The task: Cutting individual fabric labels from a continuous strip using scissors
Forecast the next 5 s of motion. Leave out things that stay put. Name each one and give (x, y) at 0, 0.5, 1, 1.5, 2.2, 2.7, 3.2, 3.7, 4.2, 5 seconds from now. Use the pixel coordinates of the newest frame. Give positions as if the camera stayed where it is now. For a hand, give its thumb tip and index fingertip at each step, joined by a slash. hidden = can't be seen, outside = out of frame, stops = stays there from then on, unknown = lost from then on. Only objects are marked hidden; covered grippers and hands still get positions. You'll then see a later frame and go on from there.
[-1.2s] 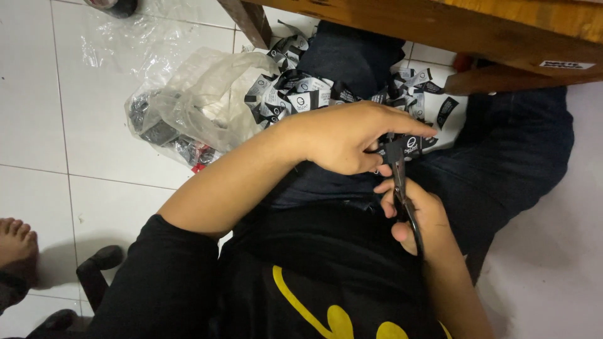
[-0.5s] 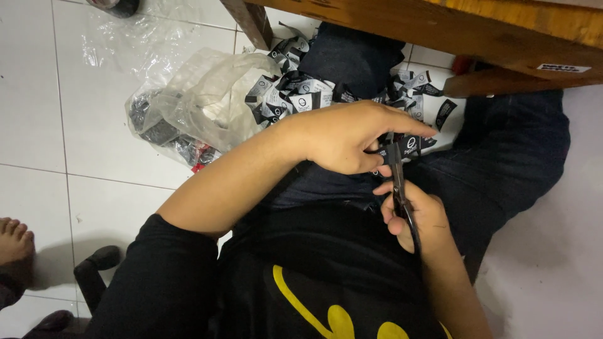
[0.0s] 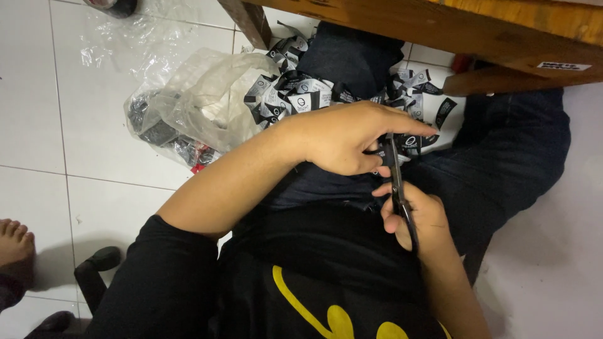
black-handled scissors: (399, 193) (441, 179) (537, 177) (536, 173) (548, 165) (490, 183) (415, 202) stops
black-and-white fabric label strip: (384, 151) (388, 161) (419, 158) (414, 164) (428, 164) (410, 148) (403, 158) (397, 160) stops
left hand: (367, 161)/(432, 131) (369, 168)/(427, 141) (384, 159)/(424, 143) (381, 153)/(418, 139) (392, 185)/(432, 173) (384, 165)/(428, 146) (381, 171)/(426, 158) (379, 173)/(420, 159) stops
right hand: (380, 228)/(377, 188) (392, 178)/(418, 172) (481, 168)/(515, 162) (475, 165)/(513, 161) (481, 160)/(521, 149) (459, 206)/(463, 166) (404, 254)/(393, 201) (407, 250)/(392, 200) (417, 255)/(392, 204) (416, 245)/(390, 202)

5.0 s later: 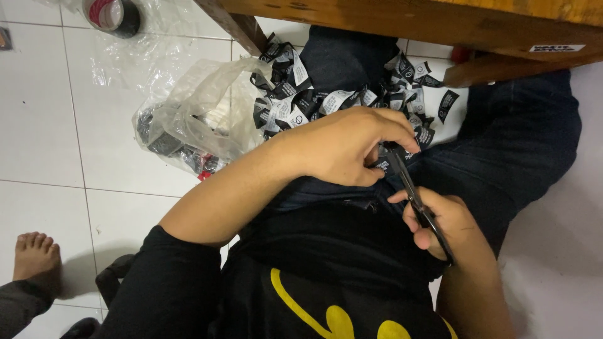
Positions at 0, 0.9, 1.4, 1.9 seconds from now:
black-handled scissors: (415, 198) (415, 195) (438, 195) (476, 177)
black-and-white fabric label strip: (386, 157) (387, 156) (389, 156) (401, 160)
left hand: (372, 174)/(410, 154) (374, 169)/(414, 149) (371, 171)/(418, 142) (379, 176)/(426, 145)
right hand: (415, 244)/(391, 201) (416, 236)/(394, 200) (407, 240)/(411, 190) (423, 170)/(454, 167)

